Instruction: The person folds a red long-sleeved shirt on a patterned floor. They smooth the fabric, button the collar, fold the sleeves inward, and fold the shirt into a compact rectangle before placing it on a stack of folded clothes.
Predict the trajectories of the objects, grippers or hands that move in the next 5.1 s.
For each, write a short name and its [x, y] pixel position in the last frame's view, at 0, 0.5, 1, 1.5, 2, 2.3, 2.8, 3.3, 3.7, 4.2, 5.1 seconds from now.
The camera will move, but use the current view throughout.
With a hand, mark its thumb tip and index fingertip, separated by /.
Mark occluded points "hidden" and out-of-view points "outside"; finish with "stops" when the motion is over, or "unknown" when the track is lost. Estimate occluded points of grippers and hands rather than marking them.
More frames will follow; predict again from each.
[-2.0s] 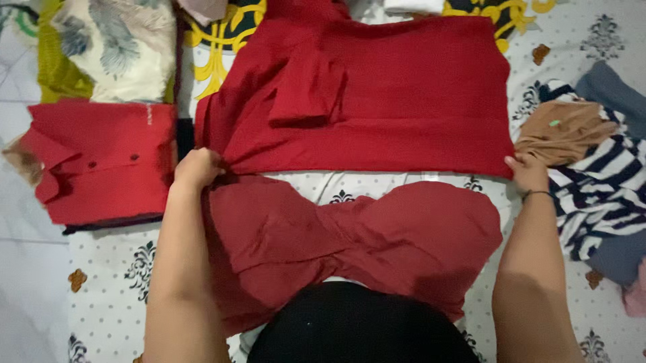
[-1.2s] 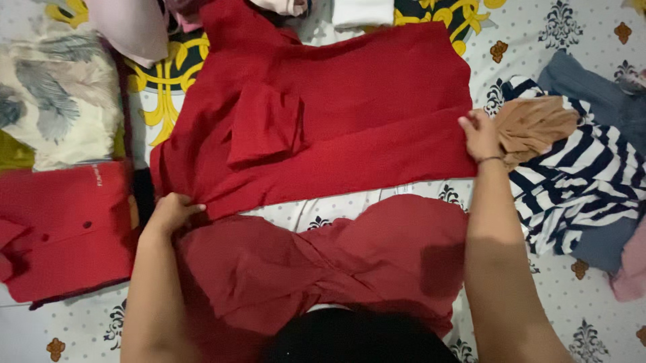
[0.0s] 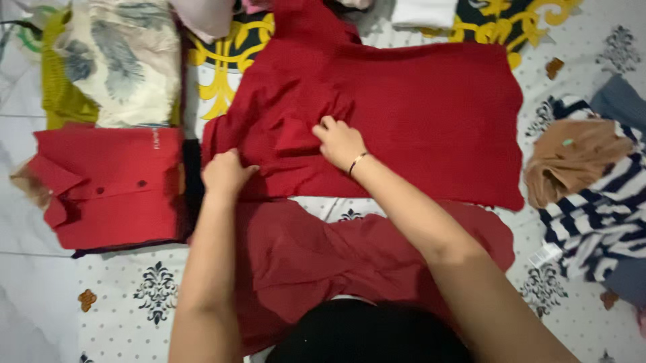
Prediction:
left hand: [259, 168]/[237, 157] [313, 127]/[303, 129] [324, 136]/[323, 127] [331, 141]/[313, 126] [321, 143]/[306, 140] [316, 148]/[304, 148] [324, 150]/[311, 149] [301, 140]/[308, 143] [330, 163]/[305, 157] [317, 149]/[321, 145] [268, 151]/[268, 150]
right hand: [320, 144]/[314, 125] [344, 119]/[341, 118] [348, 147]/[356, 135] [350, 140]/[361, 129] [363, 145]/[368, 134] [354, 147]/[358, 140] [348, 142]/[351, 135] [377, 145]/[373, 137] [356, 146]/[356, 134] [351, 170]/[339, 138] [466, 142]/[470, 145]

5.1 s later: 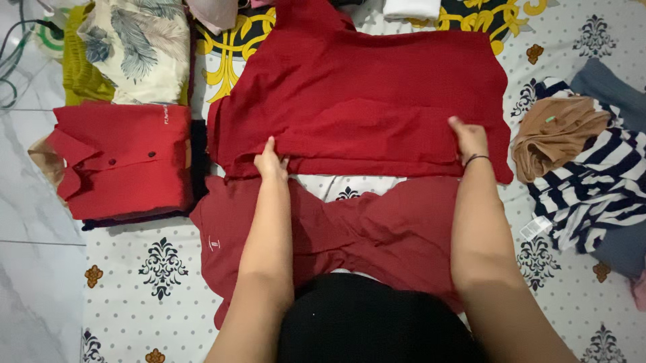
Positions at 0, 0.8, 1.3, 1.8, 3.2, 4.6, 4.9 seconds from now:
red long-sleeved shirt: [359, 109] [361, 107] [362, 110] [358, 110] [359, 111] [349, 124] [357, 126]
left hand: [269, 135]/[270, 136] [263, 138]/[242, 125] [279, 137]/[277, 132] [347, 138]/[347, 110] [339, 150]/[337, 121] [288, 53]/[286, 56] [276, 95]/[275, 100]
right hand: [453, 123]/[458, 127] [445, 129]/[464, 101] [443, 124]/[465, 120] [360, 139]/[365, 109] [342, 143]/[339, 119] [469, 75]/[467, 70] [507, 96]/[512, 100]

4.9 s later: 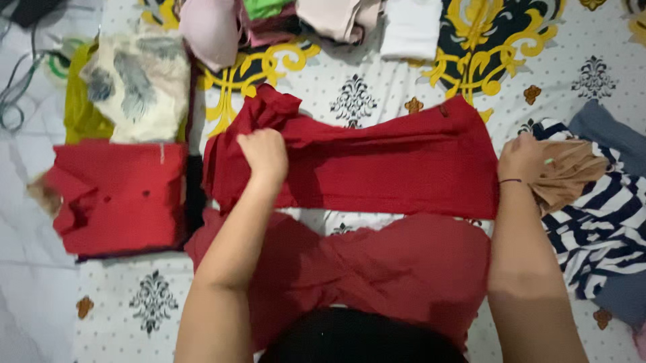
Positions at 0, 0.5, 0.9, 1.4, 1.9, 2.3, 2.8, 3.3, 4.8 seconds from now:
left hand: [271, 138]/[270, 142] [292, 175]/[292, 161] [309, 164]/[306, 149] [311, 178]/[312, 163] [283, 145]/[270, 127] [288, 266]/[274, 247] [249, 128]/[253, 135] [243, 126]/[246, 121] [278, 126]/[272, 128]
right hand: [507, 137]/[512, 141] [440, 128]/[440, 112] [444, 119]/[454, 123] [496, 150]/[502, 150] [448, 161]/[462, 145] [447, 164]/[457, 155] [311, 210]/[319, 184] [311, 243]/[300, 229] [497, 138]/[500, 142]

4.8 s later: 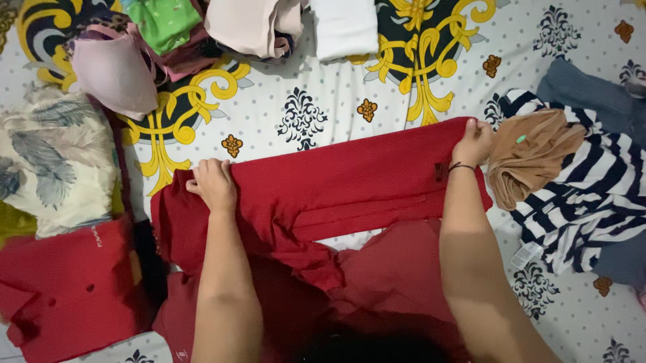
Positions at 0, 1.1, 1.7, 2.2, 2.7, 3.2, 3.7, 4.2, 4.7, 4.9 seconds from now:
red long-sleeved shirt: [325, 192] [317, 191] [319, 190] [316, 228] [317, 218] [316, 218] [316, 222] [315, 206] [315, 199] [316, 196]
left hand: [228, 161]/[222, 165] [291, 194]/[293, 179] [278, 233]/[275, 222] [284, 273]/[273, 268] [309, 281]/[287, 262] [309, 271]/[291, 271] [306, 262]/[297, 247] [244, 234]/[237, 202] [225, 201]/[222, 200] [223, 195]/[221, 195]
right hand: [470, 118]/[474, 122] [435, 139]/[452, 119] [319, 249]/[318, 224] [328, 293]/[318, 259] [335, 250]/[344, 248] [323, 263]/[342, 259] [313, 290]/[312, 248] [398, 223]/[410, 200] [447, 175]/[446, 172] [444, 159]/[445, 154]

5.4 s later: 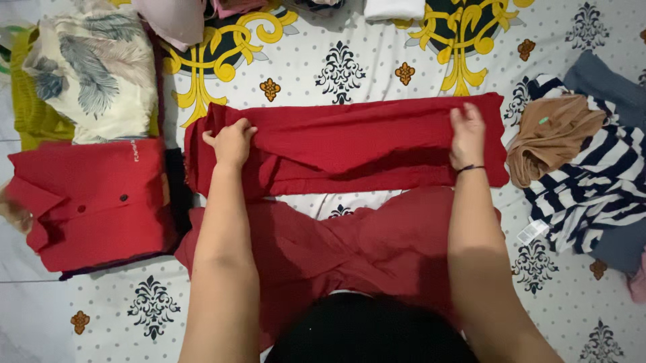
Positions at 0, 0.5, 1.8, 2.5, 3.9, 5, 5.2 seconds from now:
red long-sleeved shirt: [345, 147] [344, 146] [352, 140] [350, 148] [340, 145] [328, 148] [327, 144]
left hand: [254, 129]/[250, 131] [255, 119]/[249, 123] [286, 131]/[256, 113] [356, 164]/[342, 134] [406, 140]/[409, 133] [405, 154]/[409, 123] [401, 148]/[402, 130]
right hand: [450, 114]/[453, 107] [438, 132]/[439, 129] [342, 179]/[319, 159] [443, 130]/[450, 107] [467, 141]/[475, 123] [446, 134]/[454, 129] [438, 143]/[440, 136]

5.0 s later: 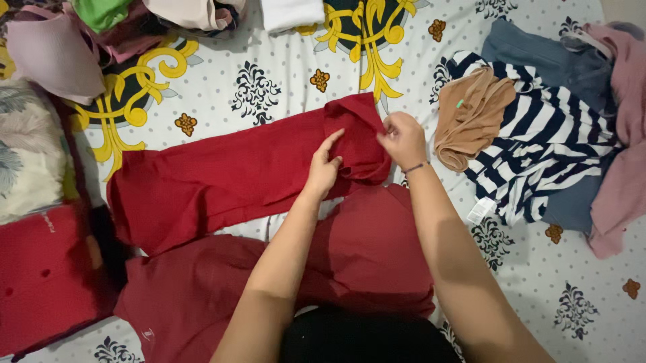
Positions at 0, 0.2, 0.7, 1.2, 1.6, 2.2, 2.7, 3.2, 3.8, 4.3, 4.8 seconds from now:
left hand: [340, 160]/[337, 127] [334, 155]/[331, 136] [378, 164]/[362, 161] [375, 157]/[373, 149] [354, 157]/[366, 135] [351, 157]/[366, 133] [387, 155]/[373, 141] [376, 138]/[365, 146] [344, 132]/[334, 118] [351, 163]/[333, 120] [343, 153]/[326, 120]
right hand: [375, 133]/[382, 126] [367, 144]/[368, 136] [385, 143]/[389, 132] [391, 139]/[390, 133] [383, 157]/[383, 141] [393, 135]/[392, 135] [396, 133]/[395, 118] [379, 140]/[381, 125] [377, 131]/[381, 116] [380, 131]/[378, 121] [371, 143]/[371, 135]

